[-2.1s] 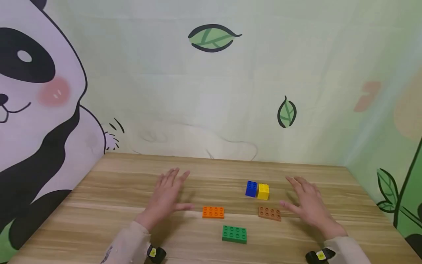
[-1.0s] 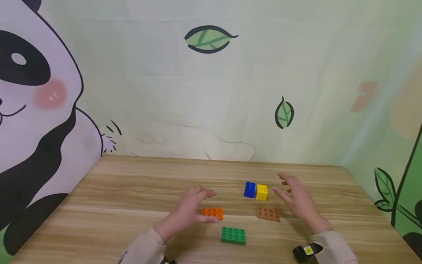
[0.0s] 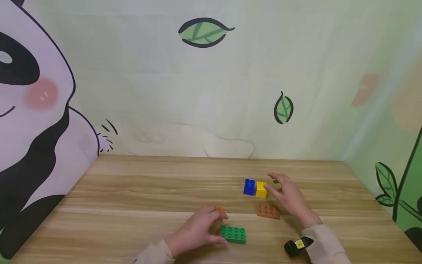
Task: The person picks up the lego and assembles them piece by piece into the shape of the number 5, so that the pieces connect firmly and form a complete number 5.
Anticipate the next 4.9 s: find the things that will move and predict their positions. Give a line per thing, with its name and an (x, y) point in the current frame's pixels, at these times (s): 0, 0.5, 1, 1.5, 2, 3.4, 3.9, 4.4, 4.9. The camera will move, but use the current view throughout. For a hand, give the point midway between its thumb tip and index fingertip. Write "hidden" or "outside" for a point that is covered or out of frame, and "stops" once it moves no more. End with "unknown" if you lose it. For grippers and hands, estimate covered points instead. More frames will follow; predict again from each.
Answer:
yellow square brick: (261, 190) (261, 190) (261, 189) (262, 189) (264, 188) (259, 193) (253, 205) (247, 213) (243, 218)
right hand: (259, 176) (257, 181) (256, 182) (257, 183) (259, 182) (254, 186) (248, 198) (241, 205) (237, 210)

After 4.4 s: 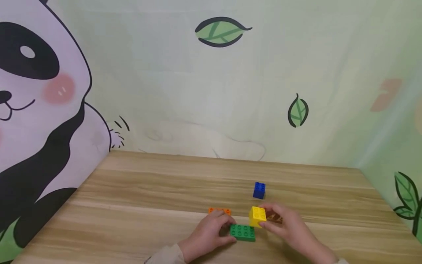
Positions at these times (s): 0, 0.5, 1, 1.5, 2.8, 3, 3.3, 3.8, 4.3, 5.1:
yellow square brick: (257, 217) (253, 222) (251, 225) stops
left hand: (232, 225) (232, 225) (232, 225) (232, 225) (232, 225) (232, 225) (232, 224) (232, 224) (225, 210) (217, 205)
right hand: (251, 209) (247, 213) (245, 215) (244, 217) stops

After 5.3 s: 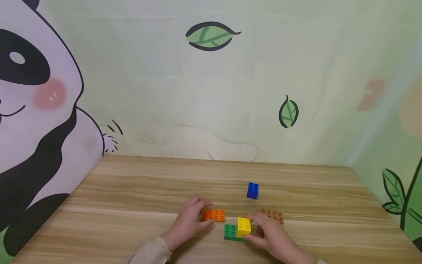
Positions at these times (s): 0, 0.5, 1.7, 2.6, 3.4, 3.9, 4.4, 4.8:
orange flat brick: (214, 216) (214, 215) (213, 214) (226, 214) (238, 218) (239, 221) stops
left hand: (211, 207) (213, 208) (213, 208) (226, 207) (237, 211) (238, 214) stops

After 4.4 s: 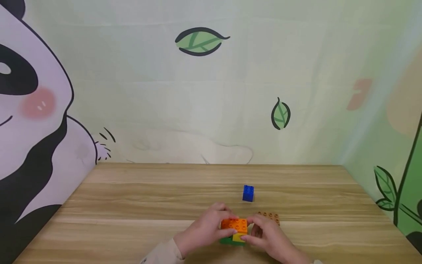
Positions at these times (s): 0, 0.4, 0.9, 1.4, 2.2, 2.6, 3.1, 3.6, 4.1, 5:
left hand: (233, 218) (234, 218) (233, 219) (234, 219) (231, 218) (226, 215) (223, 217) unknown
right hand: (236, 224) (236, 224) (235, 223) (235, 222) (236, 222) (235, 223) (235, 222) (242, 215) (249, 199) (245, 185)

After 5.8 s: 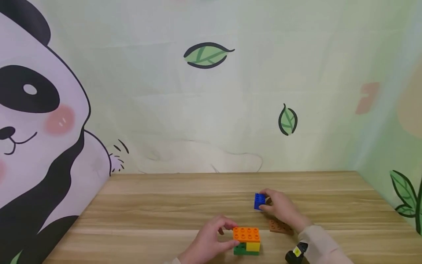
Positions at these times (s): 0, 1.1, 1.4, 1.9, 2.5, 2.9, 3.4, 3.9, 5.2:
blue square brick: (260, 202) (262, 200) (259, 204) (255, 211) (246, 221) (242, 225) stops
right hand: (253, 195) (256, 192) (253, 195) (248, 202) (239, 213) (236, 217) (235, 219) stops

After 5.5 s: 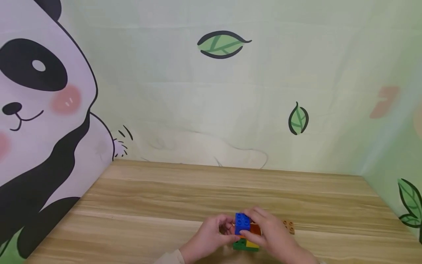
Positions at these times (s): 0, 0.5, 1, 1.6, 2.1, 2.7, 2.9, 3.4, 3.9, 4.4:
left hand: (235, 223) (235, 223) (236, 223) (236, 223) (237, 220) (236, 215) stops
right hand: (234, 217) (234, 217) (234, 217) (235, 215) (238, 210) (250, 204) (255, 203) (264, 206) (270, 210) (271, 218)

